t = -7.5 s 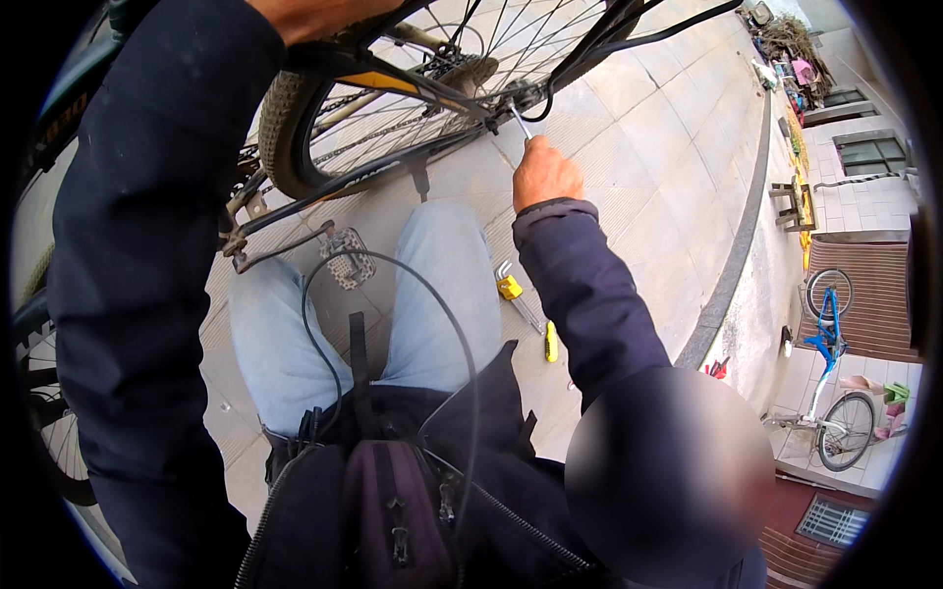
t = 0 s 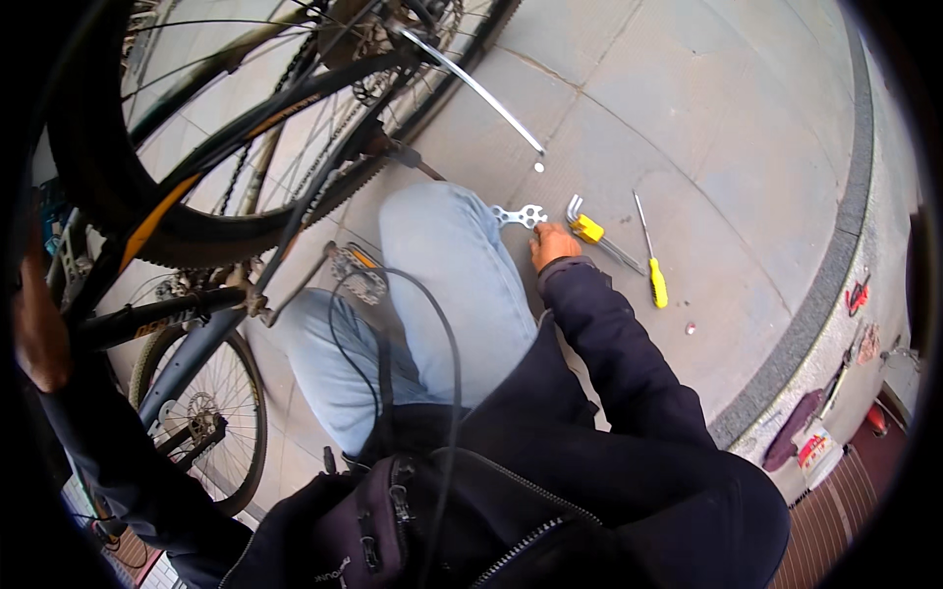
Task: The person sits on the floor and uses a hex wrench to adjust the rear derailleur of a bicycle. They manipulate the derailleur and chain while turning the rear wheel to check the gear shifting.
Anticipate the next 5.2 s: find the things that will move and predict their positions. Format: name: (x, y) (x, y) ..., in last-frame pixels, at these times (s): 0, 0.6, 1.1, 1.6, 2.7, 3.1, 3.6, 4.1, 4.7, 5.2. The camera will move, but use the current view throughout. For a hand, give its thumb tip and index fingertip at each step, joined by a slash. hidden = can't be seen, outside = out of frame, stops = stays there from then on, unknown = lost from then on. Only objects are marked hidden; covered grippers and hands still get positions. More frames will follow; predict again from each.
long silver hex wrench: (479, 88) (479, 88) (466, 88) (486, 98) (582, 26) (523, 125) (506, 96) (477, 69) (458, 70) (490, 44)
right hand: (535, 240)/(539, 231) (572, 156)/(509, 192) (522, 104)/(525, 142) (546, 124)/(543, 166) (654, 102)/(639, 137) (562, 180)/(548, 183) (561, 137)/(543, 137) (531, 109)/(513, 112) (511, 115)/(492, 116) (544, 87)/(523, 90)

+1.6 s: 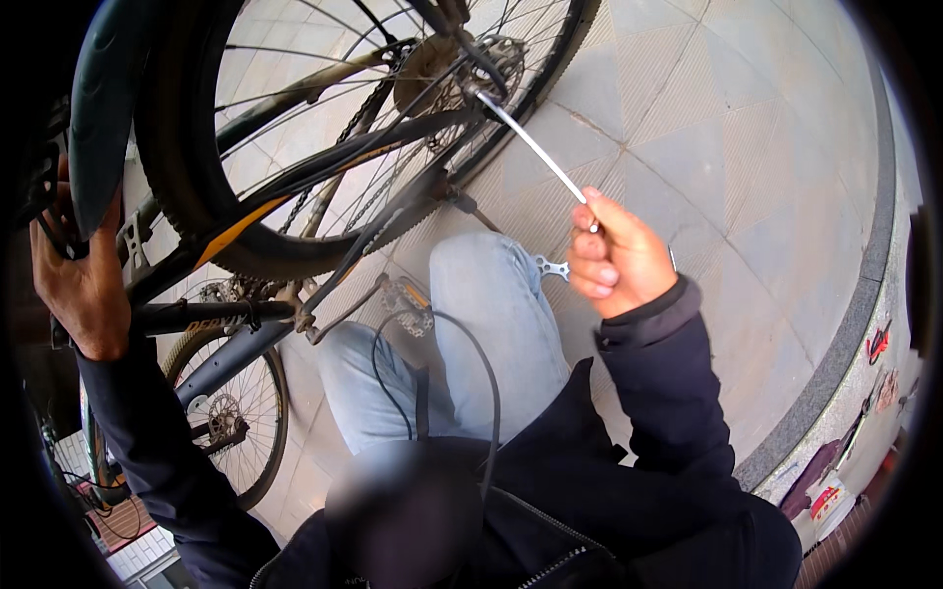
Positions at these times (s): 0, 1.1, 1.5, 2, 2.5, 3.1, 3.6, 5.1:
long silver hex wrench: (542, 155) (628, 92) (573, 179) (559, 151) (534, 124) (517, 124) (547, 102) (564, 69)
left hand: (101, 192)/(71, 163) (102, 197)/(74, 170) (100, 197)/(71, 168) (85, 208)/(60, 181) (86, 204)/(72, 183) (77, 211)/(63, 189) (79, 212)/(66, 187) (93, 209)/(64, 184)
right hand: (594, 184)/(590, 221) (687, 166)/(673, 198) (604, 233)/(591, 235) (606, 195)/(590, 193) (581, 167)/(564, 169) (564, 171)/(546, 172) (593, 147)/(575, 149) (594, 87)/(587, 105)

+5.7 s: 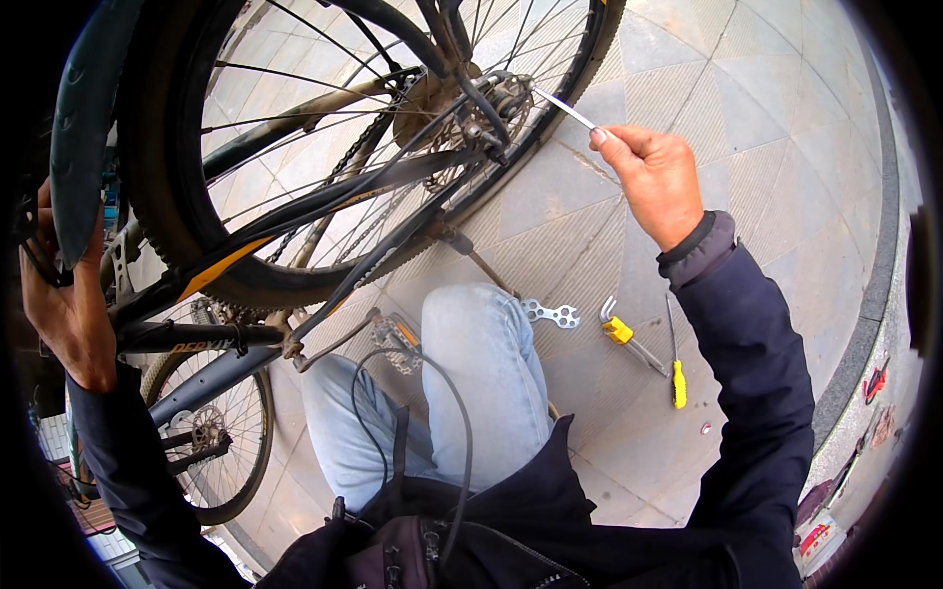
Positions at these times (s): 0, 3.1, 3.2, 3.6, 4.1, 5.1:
long silver hex wrench: (573, 113) (667, 200) (659, 193) (620, 190) (577, 183) (556, 200)
right hand: (597, 138)/(597, 137) (690, 216)/(684, 224) (680, 208)/(673, 215) (648, 206)/(620, 204) (608, 202)/(583, 201) (591, 219)/(571, 215)

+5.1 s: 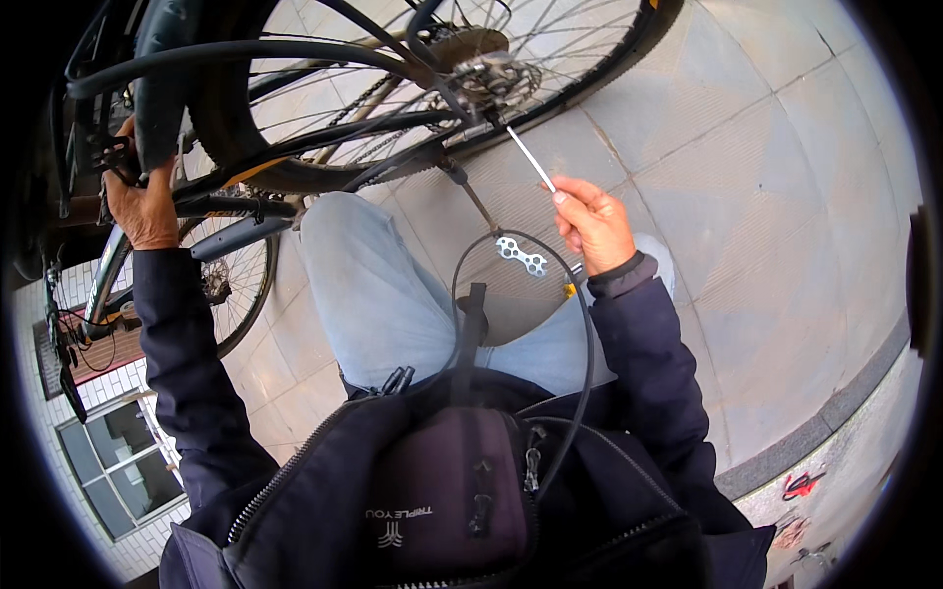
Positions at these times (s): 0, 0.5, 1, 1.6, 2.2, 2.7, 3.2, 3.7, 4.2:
long silver hex wrench: (538, 168) (558, 139) (553, 125) (548, 118) (547, 118) (544, 116) (541, 118) (546, 111) (558, 129)
left hand: (166, 137)/(139, 116) (271, 244)/(228, 215) (530, 146)/(527, 137) (462, 158)/(455, 135) (474, 150)/(452, 117) (484, 141)/(479, 122) (490, 144)/(484, 126) (489, 139)/(481, 119) (483, 140)/(475, 116)
right hand: (561, 194)/(549, 184) (576, 179)/(568, 165) (575, 157)/(563, 150) (573, 149)/(559, 146) (573, 142)/(564, 175) (564, 142)/(565, 179) (565, 139)/(564, 177) (565, 131)/(565, 163) (582, 141)/(565, 166)

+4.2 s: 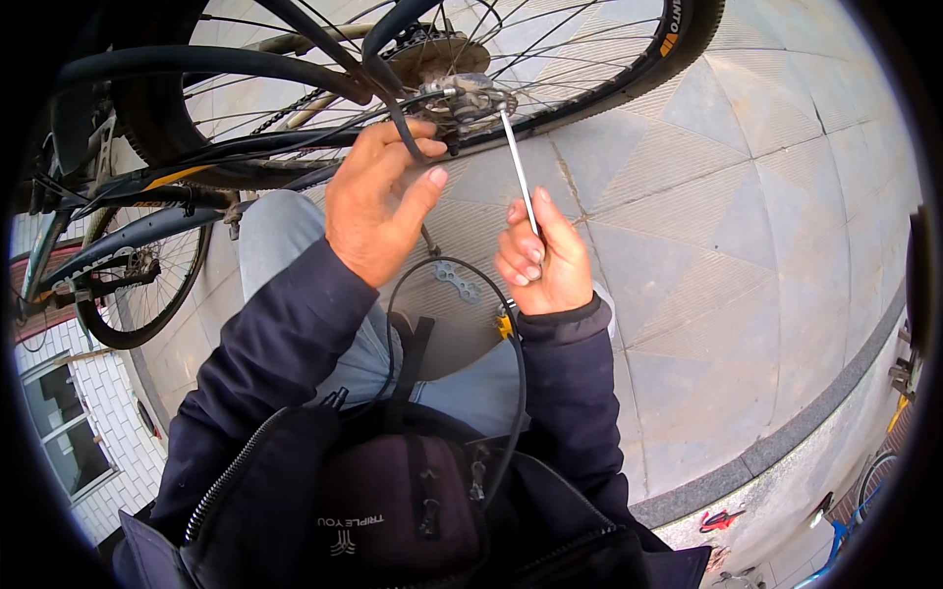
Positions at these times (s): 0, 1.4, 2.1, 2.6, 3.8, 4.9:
long silver hex wrench: (520, 174) (524, 196) (522, 203) (519, 188) (519, 198) (514, 180)
left hand: (434, 177)/(431, 147) (510, 122)/(533, 150) (525, 114)/(527, 157) (543, 280)/(492, 289) (541, 271)/(505, 264) (517, 115)/(534, 138)
right hand: (544, 191)/(519, 217) (533, 237)/(509, 280) (542, 214)/(515, 234) (526, 186)/(506, 208) (529, 177)/(489, 189) (525, 197)/(501, 202)

